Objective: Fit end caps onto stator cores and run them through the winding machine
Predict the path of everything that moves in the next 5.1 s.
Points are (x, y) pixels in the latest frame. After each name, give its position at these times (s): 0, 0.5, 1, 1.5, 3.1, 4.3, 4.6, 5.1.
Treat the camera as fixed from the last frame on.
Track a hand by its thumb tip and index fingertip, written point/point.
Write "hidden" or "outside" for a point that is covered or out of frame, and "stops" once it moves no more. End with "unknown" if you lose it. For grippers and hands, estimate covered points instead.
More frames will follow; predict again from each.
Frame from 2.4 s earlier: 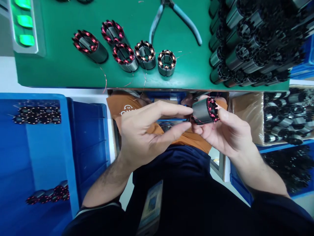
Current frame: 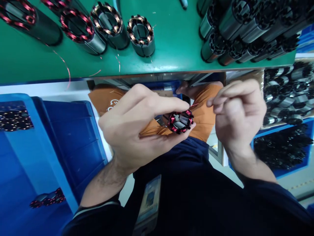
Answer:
red-wound stator core: (180, 121) (177, 113) (179, 120) (185, 116) (189, 125) (186, 123) (190, 124) (29, 57)
left hand: (190, 124)/(184, 106) (195, 114)/(186, 102) (185, 117)/(188, 111) (188, 125)/(180, 110) (191, 132)/(198, 122) (188, 130)/(197, 120) (191, 130)/(202, 132) (64, 68)/(50, 63)
right hand: (214, 106)/(214, 101) (191, 115)/(195, 114) (182, 112)/(183, 113) (192, 128)/(198, 126) (207, 132)/(229, 129) (215, 128)/(220, 123) (199, 141)/(213, 139) unknown

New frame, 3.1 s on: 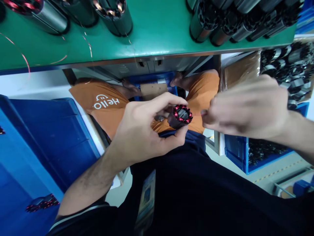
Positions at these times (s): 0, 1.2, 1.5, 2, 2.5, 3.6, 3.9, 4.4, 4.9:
red-wound stator core: (180, 116) (177, 114) (181, 114) outside outside stops
copper-wound stator core: hidden hidden hidden hidden hidden (190, 84) (204, 73) (193, 98) (191, 102)
left hand: (183, 124)/(189, 111) (180, 121)/(188, 110) (182, 122)/(194, 123) (2, 47)/outside unknown
right hand: (200, 122)/(224, 117) (208, 117)/(215, 112) (191, 132)/(207, 129) unknown

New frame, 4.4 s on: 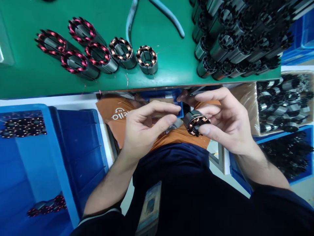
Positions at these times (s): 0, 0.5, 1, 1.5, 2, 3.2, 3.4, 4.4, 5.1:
copper-wound stator core: (197, 123) (196, 126) (182, 132) (176, 128) (175, 125) (183, 134) (187, 141) (186, 133) (183, 132)
left hand: (181, 116)/(179, 113) (174, 114)/(171, 119) (195, 146)/(189, 119) (189, 130)/(181, 114) (199, 132)/(184, 112) (191, 142)/(194, 135) (196, 150)/(196, 139) (186, 138)/(194, 131) (184, 134)/(191, 123)
right hand: (192, 132)/(196, 98) (190, 137)/(194, 104) (180, 140)/(184, 123) (188, 139)/(194, 122) (185, 126)/(187, 116) (190, 141)/(196, 133) (200, 151)/(207, 131) (193, 137)/(205, 142) (203, 148)/(227, 139)

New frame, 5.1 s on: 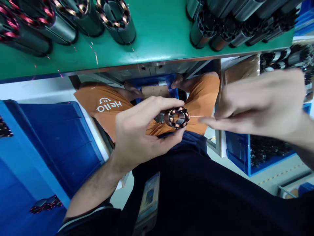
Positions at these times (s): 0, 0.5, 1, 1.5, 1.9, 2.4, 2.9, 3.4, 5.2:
copper-wound stator core: (177, 117) (179, 118) (177, 124) outside outside stops
copper-wound stator core: hidden hidden hidden hidden hidden (175, 105) (204, 83) (180, 103) (157, 113)
left hand: (179, 120)/(186, 107) (182, 123)/(189, 107) (178, 128)/(181, 117) outside outside unknown
right hand: (202, 136)/(230, 122) (198, 128)/(220, 125) (203, 132)/(227, 128) (199, 130)/(198, 124) (191, 135)/(193, 133) (197, 110)/(174, 59) (206, 85)/(189, 63) (175, 116)/(175, 80) (177, 121)/(178, 116)

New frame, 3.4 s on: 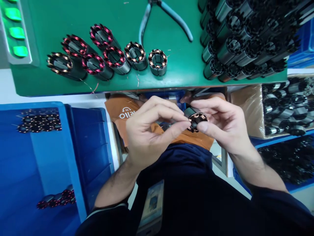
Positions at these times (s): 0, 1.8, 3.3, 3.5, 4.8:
copper-wound stator core: (196, 120) (179, 125) (197, 138) (196, 134) (194, 131)
left hand: (191, 121)/(187, 121) (195, 138)/(181, 113) (202, 146)/(210, 133) (200, 136)/(205, 134) (187, 132)/(196, 138)
right hand: (191, 129)/(192, 104) (190, 132)/(193, 129) unknown

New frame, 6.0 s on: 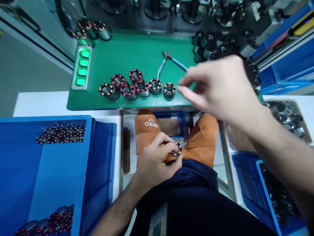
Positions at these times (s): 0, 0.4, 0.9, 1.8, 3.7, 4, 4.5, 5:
copper-wound stator core: (175, 149) (143, 152) (137, 149) (164, 141) (31, 163) (85, 150) (82, 139) hidden
blue-handled cutting pliers: (169, 60) (164, 56) (168, 82) (176, 136) (173, 137) (176, 137) (167, 142) (169, 148)
left hand: (176, 150)/(176, 153) (150, 151)/(147, 156) (150, 144)/(140, 152) (177, 139)/(166, 142) (51, 161)/(44, 164) (90, 149)/(89, 148) (91, 140)/(85, 136) (119, 99)/(113, 94)
right hand: (180, 89)/(184, 95) (174, 52)/(179, 51) unknown

